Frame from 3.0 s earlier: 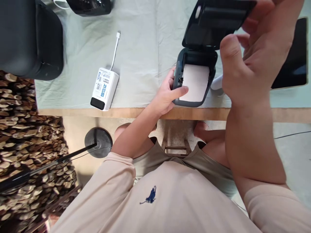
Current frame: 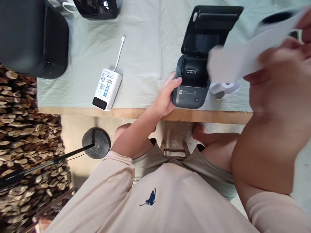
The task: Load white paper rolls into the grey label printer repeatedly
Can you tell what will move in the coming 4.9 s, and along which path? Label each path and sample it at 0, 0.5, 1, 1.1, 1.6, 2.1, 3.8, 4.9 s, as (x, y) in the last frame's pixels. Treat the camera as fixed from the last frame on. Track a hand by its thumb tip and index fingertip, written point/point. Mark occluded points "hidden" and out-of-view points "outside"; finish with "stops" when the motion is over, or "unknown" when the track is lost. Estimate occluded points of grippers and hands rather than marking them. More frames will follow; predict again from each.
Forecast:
white paper roll with wide black core: hidden (260, 55) (248, 66) stops
white paper roll with narrow core: (225, 87) (225, 87) (225, 87) (225, 87) (243, 70) (214, 70) (195, 94) (189, 96)
left hand: (179, 77)/(187, 77) (178, 76)/(186, 78) (179, 74)/(188, 76) (180, 74)/(188, 76) (183, 74)/(188, 76) (185, 78)/(190, 76) (193, 94)/(185, 74) (175, 73)/(180, 81)

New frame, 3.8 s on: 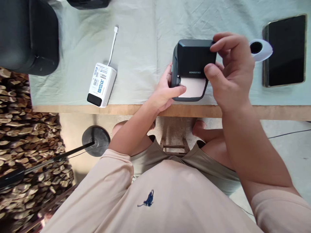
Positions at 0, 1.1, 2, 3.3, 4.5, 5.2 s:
grey label printer: (192, 70) (191, 72) (196, 71) (185, 64) stops
white paper roll with wide black core: (259, 50) (259, 50) (259, 50) (259, 50) hidden (285, 31)
white paper roll with narrow core: (193, 87) (186, 90) (198, 70) (219, 69) (218, 74) (218, 74)
left hand: (191, 87)/(183, 66) (171, 66)/(176, 73) (183, 68)/(189, 68) (165, 63)/(182, 65) (166, 64)/(182, 67) (167, 65)/(184, 65)
right hand: (204, 69)/(207, 53) (203, 74)/(210, 33) (235, 46)/(215, 52) (203, 79)/(211, 67) unknown

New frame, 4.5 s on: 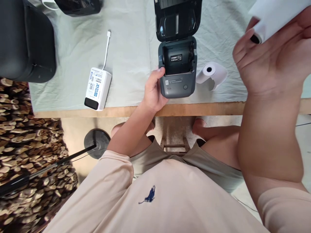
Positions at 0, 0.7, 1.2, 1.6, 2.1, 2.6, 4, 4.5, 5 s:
grey label printer: (178, 64) (178, 65) (178, 65) (180, 67) (183, 70) (182, 69) (182, 69) (181, 74) (180, 72)
white paper roll with wide black core: hidden (264, 28) (256, 27) (219, 23) (190, 60) (183, 65) (181, 80) (177, 95) (177, 89)
left hand: (158, 66)/(173, 67) (159, 66)/(174, 66) (160, 65)/(175, 65) (169, 67)/(175, 68) (176, 70)/(178, 64) (172, 67)/(176, 68) (180, 84)/(175, 67) (172, 72)/(178, 70) (158, 66)/(171, 73)

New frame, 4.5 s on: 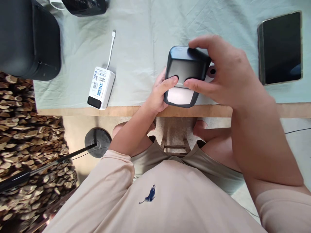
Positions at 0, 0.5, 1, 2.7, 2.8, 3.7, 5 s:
grey label printer: (186, 75) (184, 73) (187, 74) (190, 70) (189, 70) (189, 70) (186, 73)
white paper roll with wide black core: (180, 96) (180, 90) (182, 93) (263, 29) (262, 30) (254, 45) (254, 45)
white paper roll with narrow core: (212, 72) (212, 72) (212, 72) (212, 72) (212, 72) (212, 72) (199, 59)
left hand: (176, 73)/(182, 71) (162, 67)/(175, 73) (166, 65)/(177, 73) (175, 64)/(182, 68) stops
right hand: (186, 86)/(186, 48) (192, 81)/(194, 51) (192, 88)/(194, 51) (247, 39)/(261, 20) unknown

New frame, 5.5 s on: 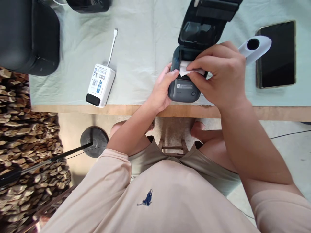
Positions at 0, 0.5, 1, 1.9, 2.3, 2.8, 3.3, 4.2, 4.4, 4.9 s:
white paper roll with narrow core: (190, 68) (184, 69) (189, 75) (188, 85) (184, 94) (185, 94) (185, 93) (192, 72) (195, 76) (196, 79)
left hand: (177, 67)/(182, 67) (179, 69)/(180, 67) (184, 83)/(182, 66) (186, 88)/(172, 52) (179, 71)/(184, 62) (183, 71)/(187, 67) (169, 62)/(182, 66) (179, 65)/(188, 67) (185, 68)/(189, 64) (186, 70)/(190, 63)
right hand: (190, 70)/(187, 72) (180, 77)/(182, 80) (210, 56)/(217, 36) (194, 75)/(190, 68) (189, 78)/(195, 45) (192, 76)/(197, 49) (197, 75)/(197, 46) (212, 53)/(202, 52) (195, 76)/(191, 64) (195, 81)/(194, 65)

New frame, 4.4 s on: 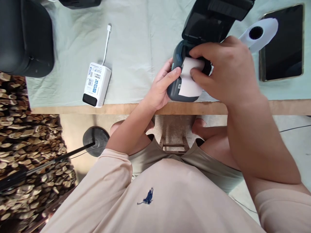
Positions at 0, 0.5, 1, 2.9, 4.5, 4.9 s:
grey label printer: (189, 69) (190, 70) (186, 65) (188, 64) (190, 66) (184, 64)
white paper roll with wide black core: (256, 36) (256, 36) hidden (272, 16) (190, 73) (185, 81)
white paper roll with narrow core: (193, 71) (194, 74) (254, 27) (224, 61) (224, 61) hidden
left hand: (181, 63)/(186, 58) (182, 64)/(188, 57) (175, 58)/(184, 58) (174, 57)/(184, 63) (183, 87)/(179, 58) (184, 84)/(177, 52)
right hand: (193, 71)/(188, 58) (194, 77)/(192, 59) (235, 42)/(236, 19) (280, 13)/outside (220, 30)/outside (193, 65)/(190, 57)

